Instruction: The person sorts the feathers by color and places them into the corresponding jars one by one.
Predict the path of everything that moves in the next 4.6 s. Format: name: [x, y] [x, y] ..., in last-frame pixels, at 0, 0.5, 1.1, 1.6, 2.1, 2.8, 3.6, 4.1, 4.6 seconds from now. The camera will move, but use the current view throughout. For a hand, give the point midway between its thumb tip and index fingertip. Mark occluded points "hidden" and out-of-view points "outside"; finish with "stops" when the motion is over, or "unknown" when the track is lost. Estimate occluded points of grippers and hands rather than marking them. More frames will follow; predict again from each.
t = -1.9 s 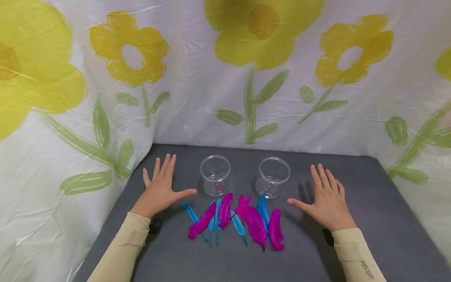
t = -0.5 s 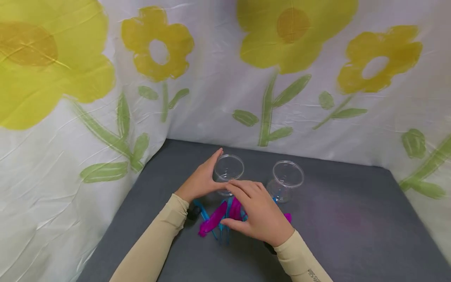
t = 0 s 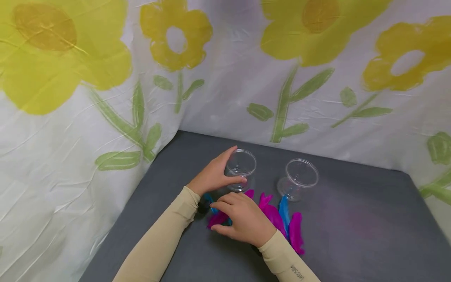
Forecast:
magenta feather: [217, 219] [217, 219] [219, 216] [219, 216] [227, 212] [240, 206] [242, 165] stops
right hand: [208, 218] [203, 225] [204, 225] [205, 226] [207, 222] [220, 207] [223, 166] [224, 166] [228, 167]

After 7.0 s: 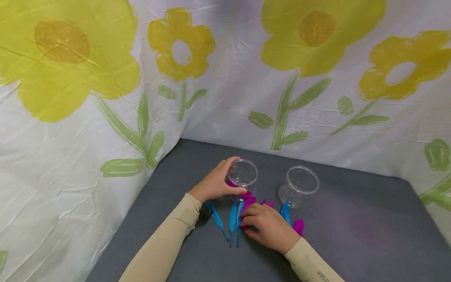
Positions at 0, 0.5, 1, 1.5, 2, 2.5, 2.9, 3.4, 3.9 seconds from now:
magenta feather: [247, 210] [247, 210] [249, 206] [251, 213] [252, 220] [255, 214] [252, 203] [253, 189] [250, 181]
right hand: [239, 228] [238, 229] [237, 230] [237, 225] [238, 222] [239, 215] [238, 207] [236, 191] [234, 181]

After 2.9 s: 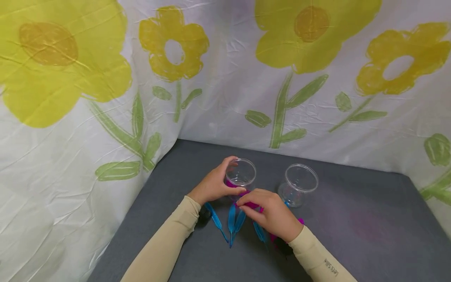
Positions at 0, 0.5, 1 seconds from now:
magenta feather: [249, 204] [250, 190] [247, 181]
right hand: [236, 207] [233, 192] [231, 181]

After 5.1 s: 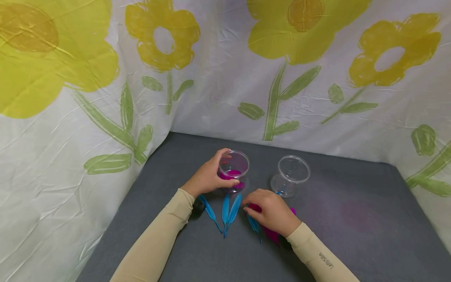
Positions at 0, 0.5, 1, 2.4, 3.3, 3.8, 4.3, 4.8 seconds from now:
small pink feather: [254, 207] [254, 207] [254, 207] [255, 191] hidden hidden hidden hidden

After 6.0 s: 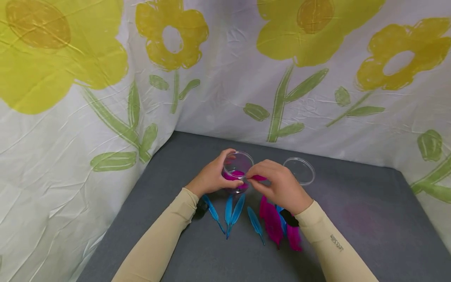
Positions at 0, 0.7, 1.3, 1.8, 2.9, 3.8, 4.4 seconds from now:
small pink feather: [258, 178] [246, 169] [239, 170] [241, 170] [236, 177] stops
right hand: [244, 181] [231, 172] [223, 173] [225, 172] [229, 170] [235, 178] [248, 192]

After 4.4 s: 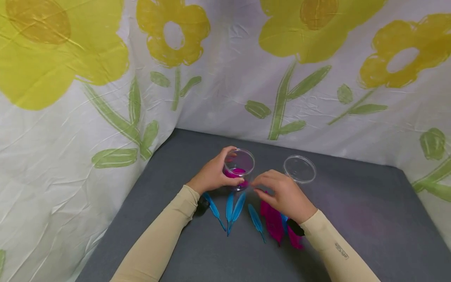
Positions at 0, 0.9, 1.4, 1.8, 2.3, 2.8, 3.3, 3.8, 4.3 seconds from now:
right hand: [249, 190] [256, 216] [257, 218] [256, 218] [254, 216] [253, 213] [253, 211] [253, 211] [253, 207]

